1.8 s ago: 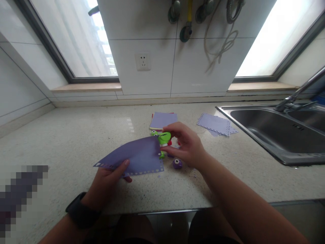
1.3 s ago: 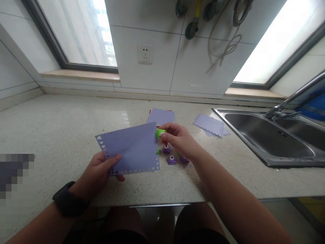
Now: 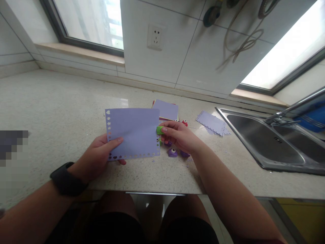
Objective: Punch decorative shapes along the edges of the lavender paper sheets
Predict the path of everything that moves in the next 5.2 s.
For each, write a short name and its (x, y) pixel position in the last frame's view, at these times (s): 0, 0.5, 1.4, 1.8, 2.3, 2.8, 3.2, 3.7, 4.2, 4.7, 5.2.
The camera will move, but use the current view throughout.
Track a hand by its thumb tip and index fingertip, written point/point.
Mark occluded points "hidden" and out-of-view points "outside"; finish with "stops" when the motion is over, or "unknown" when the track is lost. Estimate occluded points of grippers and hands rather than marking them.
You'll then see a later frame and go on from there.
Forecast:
green craft punch: (159, 130) (160, 132) (158, 133) (159, 133) (162, 133) (163, 133) (163, 133) (163, 135) stops
left hand: (126, 139)/(129, 135) (126, 139)/(128, 135) (127, 140)/(130, 136) (127, 140)/(130, 136) (127, 141)/(129, 139) stops
right hand: (160, 129)/(160, 130) (160, 131)/(159, 131) (159, 133)/(160, 131) (158, 135)/(159, 133) (157, 139)/(156, 132) (157, 141)/(161, 133) (156, 140)/(165, 134) (155, 144)/(166, 136) (155, 148)/(165, 135) (154, 148)/(166, 135) (154, 148)/(162, 136)

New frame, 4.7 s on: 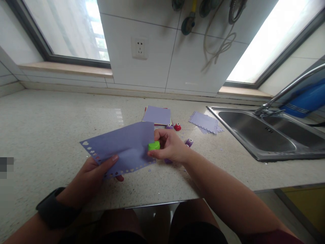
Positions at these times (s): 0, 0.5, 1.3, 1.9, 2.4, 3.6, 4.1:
lavender paper sheet with punched edges: (123, 148) (122, 147) (124, 144) (124, 143) (127, 144) (113, 135) (105, 133)
green craft punch: (154, 146) (152, 146) (167, 122) (164, 128) hidden (165, 133) (165, 133)
left hand: (121, 156)/(122, 156) (121, 155)/(122, 154) (118, 152)/(119, 150) (118, 151)/(117, 149) (119, 153)/(117, 151) (110, 148)/(107, 145) (106, 145)/(101, 144)
right hand: (147, 158)/(158, 143) (147, 158)/(155, 144) (166, 121)/(164, 119) (162, 129)/(165, 126) (164, 132)/(166, 132) (177, 141)/(176, 142) (153, 152)/(148, 143)

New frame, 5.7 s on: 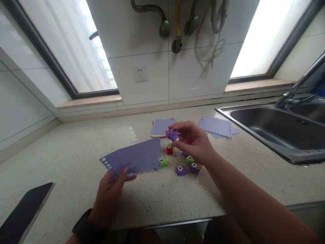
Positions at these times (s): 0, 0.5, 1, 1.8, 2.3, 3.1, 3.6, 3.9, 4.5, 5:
purple craft punch: (173, 135) (172, 143) (170, 144) (170, 142) (170, 141) (165, 145) (164, 143) (165, 141) (162, 143) (162, 145)
left hand: (128, 167)/(128, 165) (127, 169)/(130, 171) (128, 169)/(132, 173) (128, 168)/(129, 169) stops
right hand: (173, 145)/(175, 129) (167, 153)/(174, 139) (167, 155)/(171, 138) (168, 155)/(169, 136) (168, 153)/(169, 136) (163, 148)/(162, 142) (163, 144)/(162, 142) (164, 142)/(163, 139) (162, 143)/(161, 139) (161, 145)/(162, 143)

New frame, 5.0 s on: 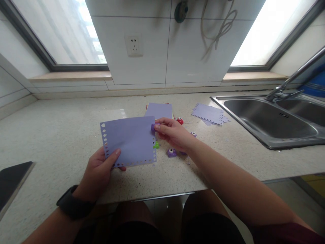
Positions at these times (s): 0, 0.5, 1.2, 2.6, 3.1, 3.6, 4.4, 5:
purple craft punch: (155, 127) (154, 130) (153, 134) (154, 134) (154, 134) (155, 134) (155, 135) (157, 135)
right hand: (154, 126)/(155, 125) (153, 133)/(154, 127) (152, 135)/(153, 135) (152, 136)/(153, 134) (152, 136)/(154, 134) (152, 137)/(152, 133) (151, 136)/(156, 135) (152, 139)/(158, 135)

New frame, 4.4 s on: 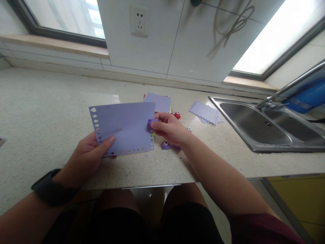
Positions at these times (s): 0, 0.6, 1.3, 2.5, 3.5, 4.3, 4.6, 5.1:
lavender paper sheet with punched edges: (124, 128) (125, 130) (124, 129) (122, 127) (116, 123) (114, 122) (113, 120) (142, 99)
purple craft punch: (152, 125) (154, 126) (155, 125) (166, 112) hidden (170, 116) stops
red craft punch: (177, 115) (177, 115) (177, 115) (177, 115) (177, 115) (177, 115) (177, 116) (185, 101)
left hand: (118, 137)/(120, 132) (119, 139)/(120, 137) (118, 139)/(120, 136) (115, 137)/(114, 135) (111, 134)/(109, 129) (111, 135)/(108, 130) (110, 131)/(106, 127) (139, 111)/(137, 106)
right hand: (149, 125)/(153, 125) (150, 128)/(155, 124) (150, 130)/(158, 125) (164, 109)/(163, 110) (162, 127)/(160, 127) (183, 112)/(181, 109) (176, 117)/(179, 116) (183, 104)/(184, 101)

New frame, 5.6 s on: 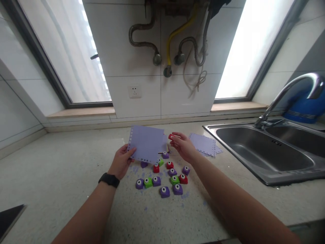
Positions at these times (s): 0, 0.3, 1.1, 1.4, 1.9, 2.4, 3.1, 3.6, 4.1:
lavender paper sheet with punched edges: (147, 144) (149, 146) (145, 156) (145, 157) (145, 156) (147, 154) (145, 157) (149, 151) (151, 150)
red craft punch: (172, 137) (171, 139) (172, 153) (170, 154) (170, 155) (171, 151) (170, 156) (169, 148) (168, 148)
left hand: (137, 150)/(136, 146) (142, 152)/(141, 146) (142, 155)/(141, 151) (142, 155)/(142, 152) (143, 154)/(142, 152) stops
right hand: (172, 137)/(173, 135) (171, 142)/(171, 138) (170, 160)/(172, 149) (170, 162)/(170, 150) (169, 162)/(169, 150) (170, 158)/(171, 147) (168, 163)/(168, 152) (168, 152)/(169, 146) (168, 147)/(168, 148)

